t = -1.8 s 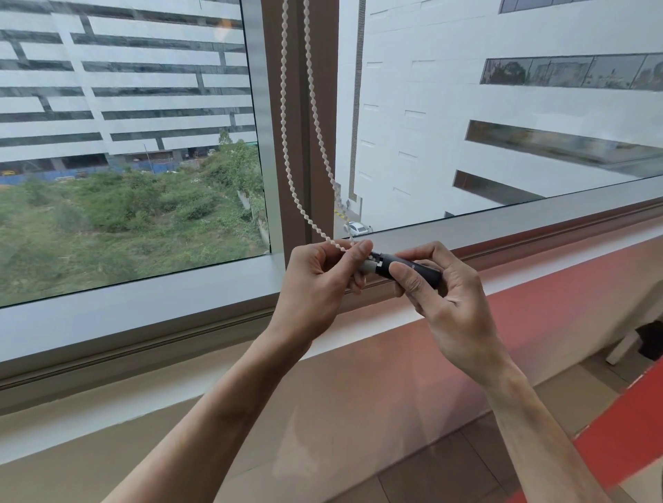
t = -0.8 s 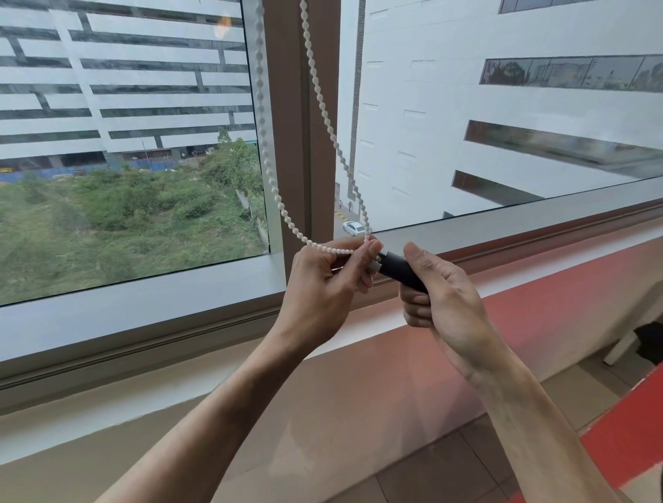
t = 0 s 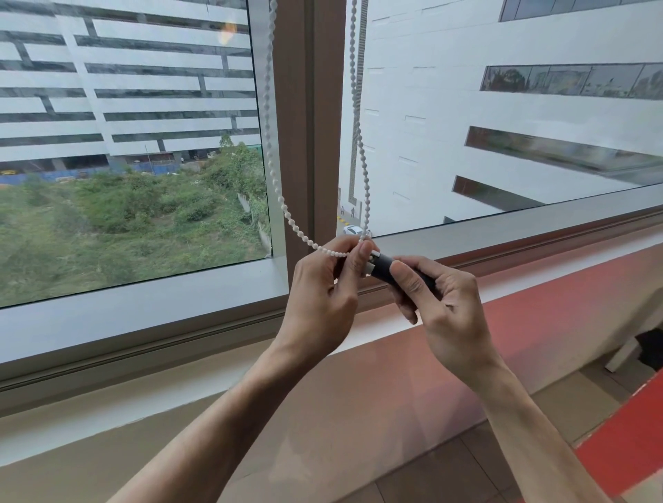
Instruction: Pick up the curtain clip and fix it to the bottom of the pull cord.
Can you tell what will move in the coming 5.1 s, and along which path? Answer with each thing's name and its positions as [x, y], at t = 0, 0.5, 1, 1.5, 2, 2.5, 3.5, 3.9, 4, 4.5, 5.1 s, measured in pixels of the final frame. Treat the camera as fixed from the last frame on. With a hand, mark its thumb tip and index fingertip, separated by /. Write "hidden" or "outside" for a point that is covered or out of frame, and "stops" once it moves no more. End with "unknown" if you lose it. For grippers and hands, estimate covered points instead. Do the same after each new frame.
white beaded pull cord: [362, 150] [361, 150] [347, 149] [350, 152] [348, 149] [358, 148] [350, 148] [370, 146] [376, 144] [408, 143] [362, 147]
small silver clip cap: [370, 263] [369, 260] [361, 261] [361, 263] [359, 261] [361, 261] [366, 265] [362, 265] [358, 262] [357, 263] [358, 272]
left hand: [364, 241]/[374, 260] [380, 271]/[383, 268] [366, 272]/[372, 267] [362, 259]/[380, 267] [351, 250]/[373, 256] [355, 251]/[371, 258] [356, 264]/[375, 269] [350, 263]/[366, 264] [349, 262]/[363, 260] [368, 278]/[373, 278] [370, 287]/[369, 277]
right hand: [397, 266]/[377, 270] [393, 272]/[374, 268] [391, 272]/[373, 269] [388, 272]/[384, 257] [388, 287]/[387, 266] [395, 275]/[383, 267] [403, 260]/[398, 280] [398, 257]/[371, 279] [385, 272]/[380, 280] [387, 279]/[381, 280] [388, 278]/[379, 284]

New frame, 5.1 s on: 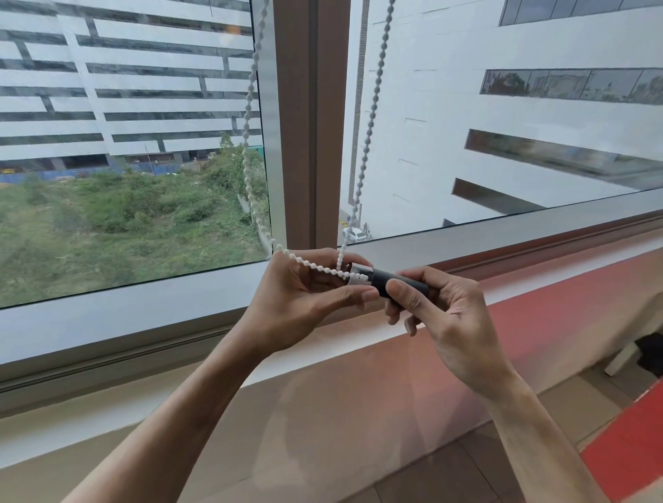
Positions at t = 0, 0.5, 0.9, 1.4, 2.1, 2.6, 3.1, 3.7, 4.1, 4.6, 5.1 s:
black cylindrical curtain clip weight: [399, 286] [391, 290] [383, 311] [375, 328] [374, 330] [398, 324] [414, 310] [415, 301] [412, 292] [423, 290] [422, 290]
white beaded pull cord: [366, 150] [303, 152] [340, 161] [392, 166] [395, 171] [388, 166] [320, 165] [308, 166] [299, 178] [301, 179] [310, 174]
small silver clip cap: [360, 276] [361, 273] [370, 286] [373, 300] [379, 298] [381, 295] [376, 275] [376, 281] [372, 276] [382, 271] [382, 275]
left hand: [373, 292]/[372, 281] [371, 288]/[372, 272] [381, 310]/[385, 296] [389, 318]/[375, 284] [387, 307]/[384, 288] [390, 299]/[385, 294] [370, 253]/[374, 288] [376, 263]/[378, 274] [357, 246]/[383, 276] [363, 239]/[384, 284] [367, 244]/[373, 290]
right hand: [391, 282]/[382, 289] [396, 283]/[371, 300] [380, 315]/[366, 296] [378, 328]/[362, 310] [369, 336]/[362, 311] [401, 327]/[383, 321] [404, 308]/[397, 294] [404, 294]/[401, 281] [411, 285]/[397, 283] [419, 294]/[406, 283] [421, 291]/[409, 281]

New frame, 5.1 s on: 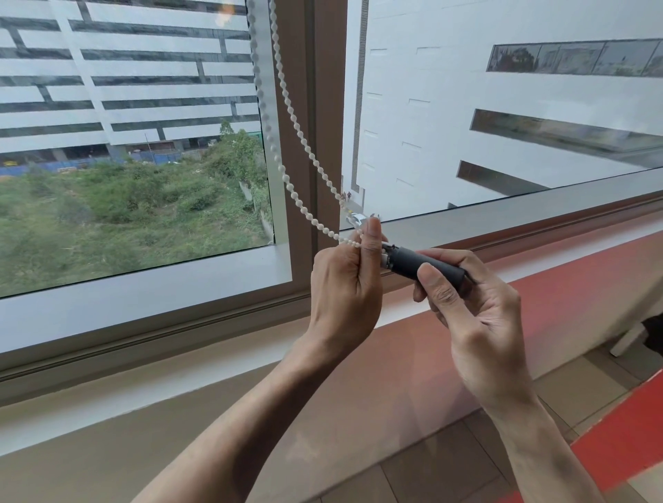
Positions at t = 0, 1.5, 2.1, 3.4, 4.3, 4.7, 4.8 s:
black cylindrical curtain clip weight: [427, 270] [438, 276] [436, 278] [433, 280] [426, 290] [430, 292] [431, 292]
white beaded pull cord: [309, 150] [296, 140] [309, 138] [333, 137] [303, 136] [311, 136] [319, 137]
left hand: [369, 223]/[376, 272] [380, 224]/[381, 274] [378, 220]/[379, 280] [378, 227]/[384, 260] [374, 226]/[375, 273] [381, 231]/[378, 276] [381, 231]/[379, 272]
right hand: [426, 270]/[414, 260] [442, 276]/[415, 271] [438, 283]/[420, 268] [440, 274]/[407, 280] [425, 285]/[399, 281] [418, 284]/[401, 274] [421, 281]/[398, 278]

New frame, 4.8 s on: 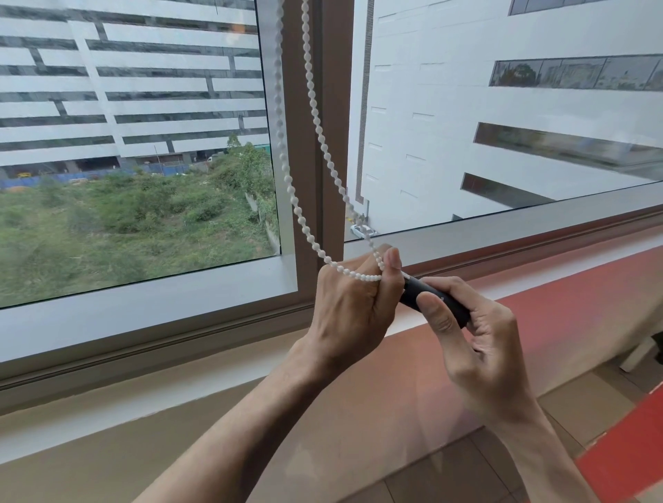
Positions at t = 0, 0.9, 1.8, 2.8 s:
black cylindrical curtain clip weight: [434, 303] [421, 311] [379, 317] [367, 316]
white beaded pull cord: [327, 156] [304, 163] [402, 179] [390, 163]
left hand: [385, 244]/[384, 283] [383, 249]/[381, 287] [387, 314]/[391, 303] [378, 313]/[381, 313]
right hand: [424, 292]/[402, 289] [420, 306]/[398, 328] [376, 319]/[379, 299] [371, 317]/[369, 305]

